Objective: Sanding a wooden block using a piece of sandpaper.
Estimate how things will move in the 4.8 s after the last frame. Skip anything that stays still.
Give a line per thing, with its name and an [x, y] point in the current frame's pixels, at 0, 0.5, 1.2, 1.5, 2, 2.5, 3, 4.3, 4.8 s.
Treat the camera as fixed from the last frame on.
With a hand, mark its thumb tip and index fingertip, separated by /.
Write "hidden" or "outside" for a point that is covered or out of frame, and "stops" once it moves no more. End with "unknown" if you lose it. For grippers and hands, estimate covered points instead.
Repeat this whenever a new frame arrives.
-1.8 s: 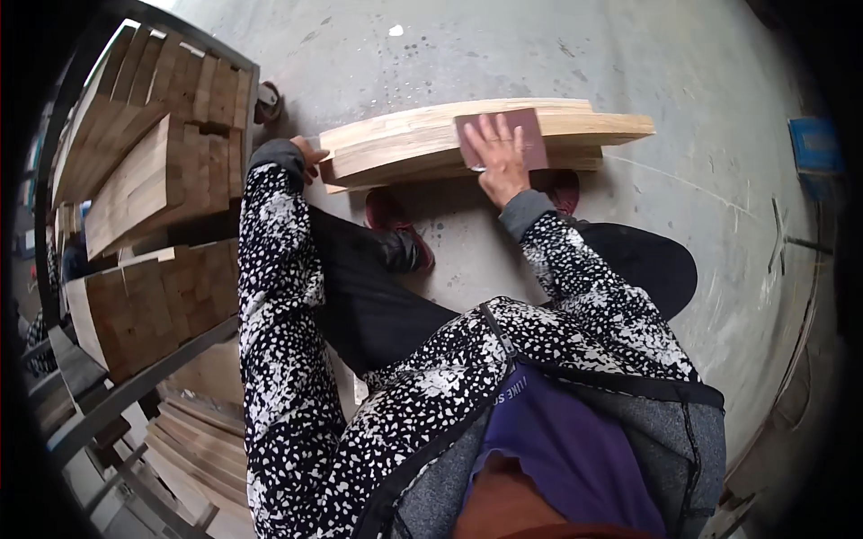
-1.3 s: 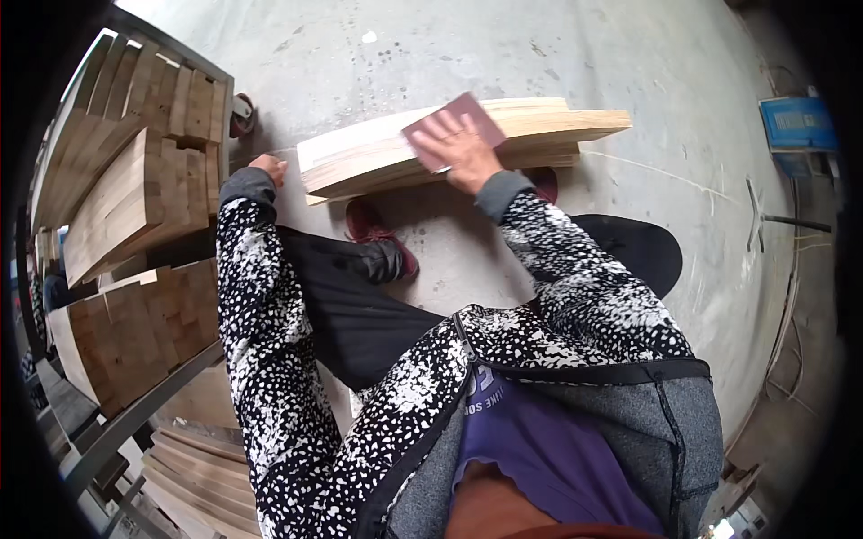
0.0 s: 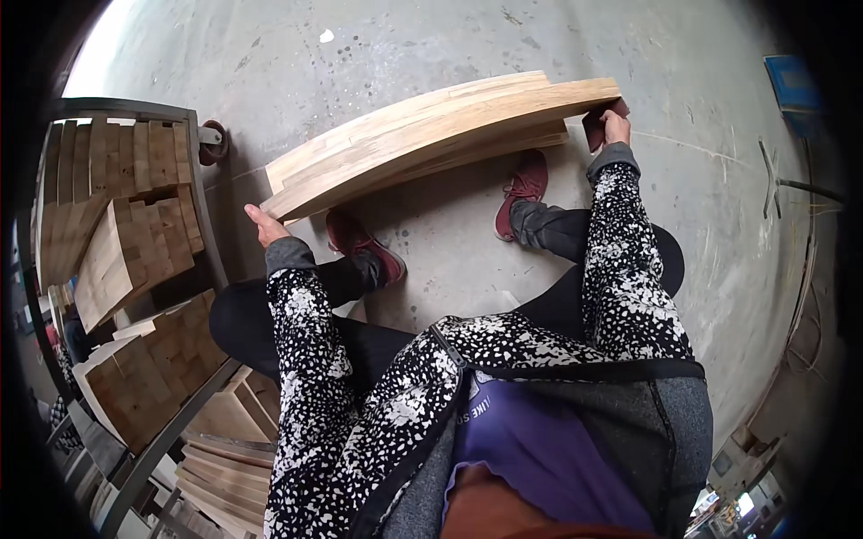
maroon sandpaper: [604, 121] [606, 121] [405, 173] [543, 121] [388, 176] [554, 95] [413, 147] [434, 151] [508, 112]
long wooden block: [445, 132] [442, 149] [427, 144] stops
left hand: [245, 205]/[265, 208] [262, 168]/[272, 194] [252, 100]/[256, 104] [225, 58]/[244, 47] [242, 7]/[255, 6] [217, 55]/[235, 62] [194, 62]/[215, 68] [194, 76]/[208, 85] [186, 99]/[201, 126]
right hand: [605, 113]/[604, 114] [608, 107]/[604, 109] [407, 188]/[386, 165] [534, 141]/[531, 114] [404, 196]/[371, 174] [531, 105]/[530, 77] [430, 167]/[400, 144] [433, 177]/[415, 145] [494, 137]/[483, 107]

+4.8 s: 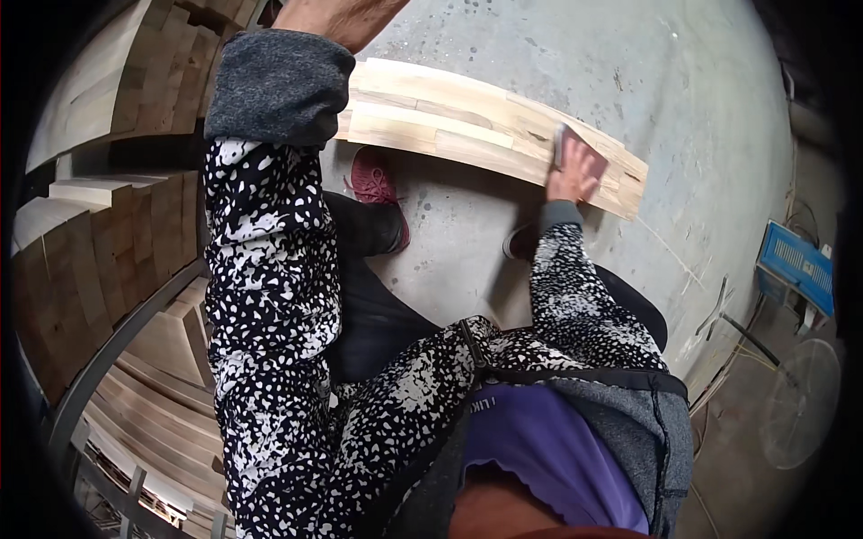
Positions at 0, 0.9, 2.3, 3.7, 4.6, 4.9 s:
maroon sandpaper: [580, 158] [542, 127] [438, 153] [623, 208] [598, 178] [394, 123]
left hand: outside outside outside outside outside/[364, 3] outside/[347, 17]
right hand: [554, 168]/[563, 139] [511, 141]/[508, 108] [431, 176]/[423, 139] [603, 206]/[622, 195] [565, 167]/[587, 155] [355, 149]/[347, 110]

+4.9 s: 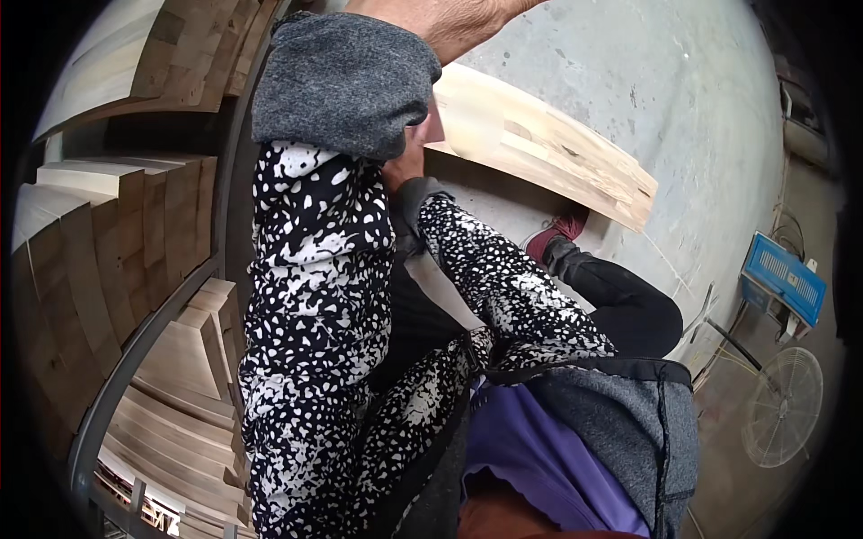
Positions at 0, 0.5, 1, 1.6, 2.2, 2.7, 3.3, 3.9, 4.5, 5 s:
maroon sandpaper: [430, 124] [605, 176] [432, 96] [557, 164] [619, 207] [414, 147] [640, 202] [641, 208] [683, 188] [671, 209]
long wooden block: [526, 140] [526, 140] [526, 140] [526, 140] [526, 140] [526, 140] [526, 140] [522, 146] [542, 124] [538, 123]
left hand: outside/[457, 18] outside/[452, 18] [563, 0]/[481, 23] [575, 19]/[507, 12] [567, 44]/[500, 5] [574, 54]/[512, 14] [470, 36]/[434, 23] [380, 72]/[345, 96] [401, 30]/[350, 27] unknown
right hand: [386, 146]/[384, 106] [577, 165]/[596, 151] [388, 132]/[371, 99] [532, 175]/[551, 149] [596, 208]/[613, 188] [404, 177]/[398, 142] [636, 203]/[643, 198] [645, 213]/[637, 214] [690, 196]/[683, 194] [659, 207]/[677, 196]

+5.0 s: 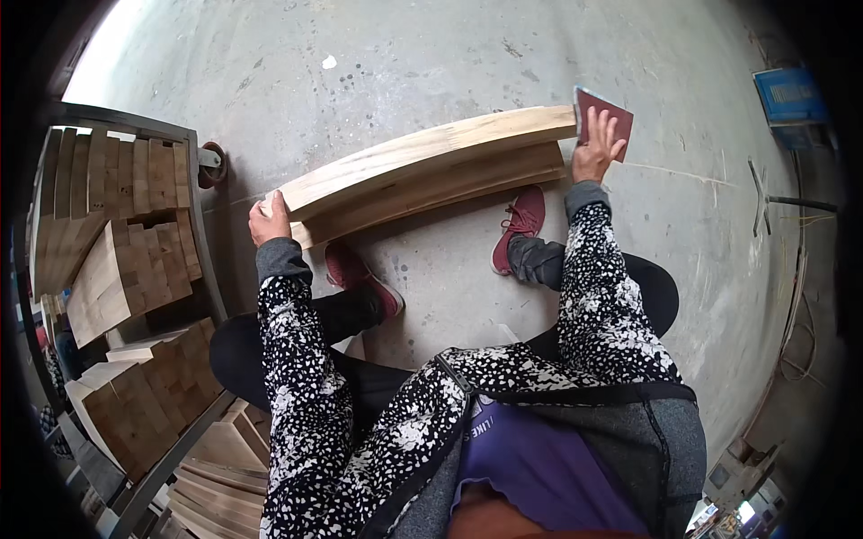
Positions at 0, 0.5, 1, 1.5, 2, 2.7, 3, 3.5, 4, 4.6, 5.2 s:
maroon sandpaper: [603, 124] [404, 169] [563, 113] [290, 216] [607, 111] [435, 147] [616, 116] [283, 213] [607, 109] [424, 198] [440, 158]
right hand: [592, 133]/[597, 107] [423, 190]/[391, 172] [541, 128]/[537, 97] [313, 235]/[278, 225] [590, 118]/[591, 93] [459, 169]/[431, 147] [598, 128]/[597, 99] [300, 234]/[271, 218] [587, 119]/[583, 93] [452, 198]/[431, 183] [468, 110]/[432, 107]

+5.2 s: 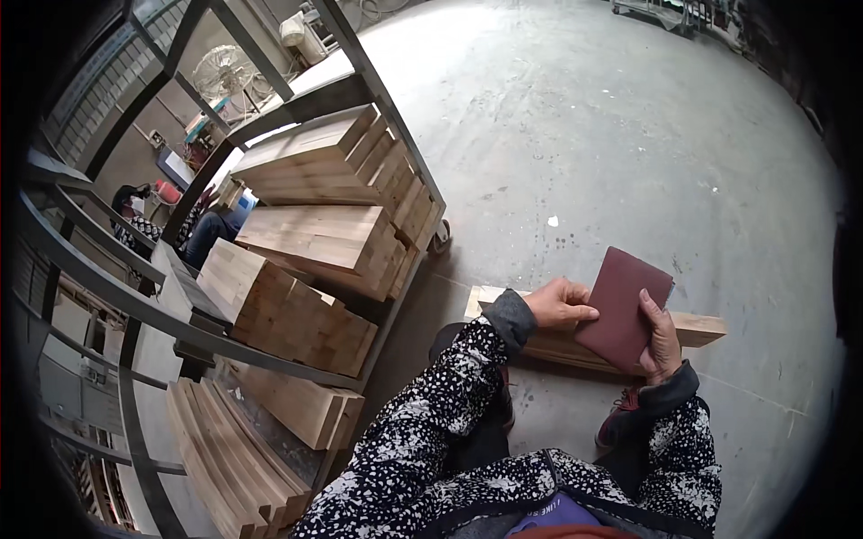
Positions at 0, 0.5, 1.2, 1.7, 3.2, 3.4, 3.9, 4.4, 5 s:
maroon sandpaper: [624, 310] [625, 296] [624, 303] [626, 287] [629, 288] [651, 288] [691, 289] [709, 338] [711, 326]
left hand: [593, 315]/[594, 314] [604, 308]/[607, 296] [600, 315]/[600, 294] [596, 296]/[599, 273] [592, 293]/[602, 283] [594, 291]/[603, 283] [510, 269]/[497, 265] [491, 290]/[474, 292] [490, 300]/[470, 302]
right hand: [646, 290]/[630, 284] [640, 281]/[624, 279] [626, 295]/[617, 289] stops

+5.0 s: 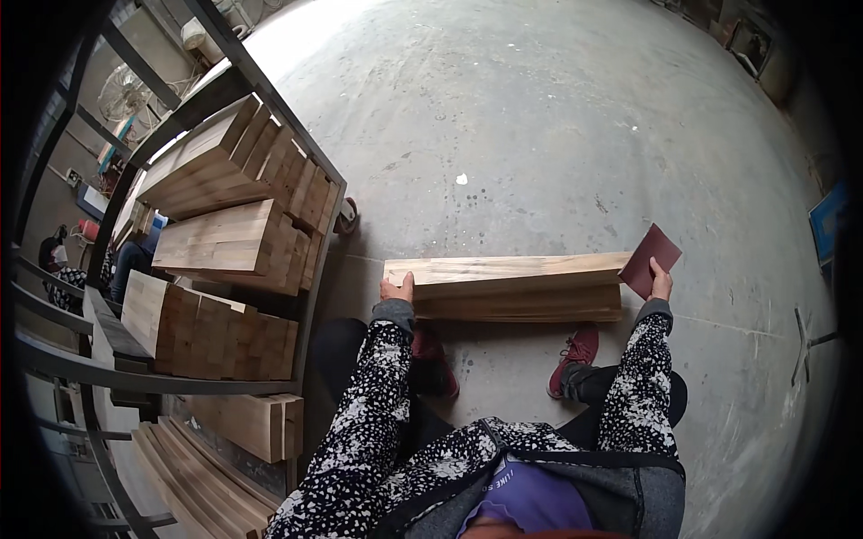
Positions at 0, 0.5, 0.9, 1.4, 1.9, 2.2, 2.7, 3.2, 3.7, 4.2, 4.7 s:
maroon sandpaper: [650, 261] [658, 274] [664, 266] [532, 280] [469, 294] [651, 269] [491, 297] [644, 270] [408, 298] [669, 265] [449, 301]
left hand: [408, 271]/[388, 277] [406, 278]/[390, 281] [408, 284]/[387, 282] [364, 224]/[353, 217] [363, 225]/[356, 220] unknown
right hand: [653, 257]/[652, 256] [661, 270]/[662, 269] [664, 261]/[671, 259] [525, 304]/[520, 270] [488, 313]/[461, 286] [639, 290]/[641, 260] [512, 313]/[493, 284] [635, 289]/[645, 266] [422, 321]/[396, 295] [660, 280]/[667, 260] [464, 320]/[442, 293]

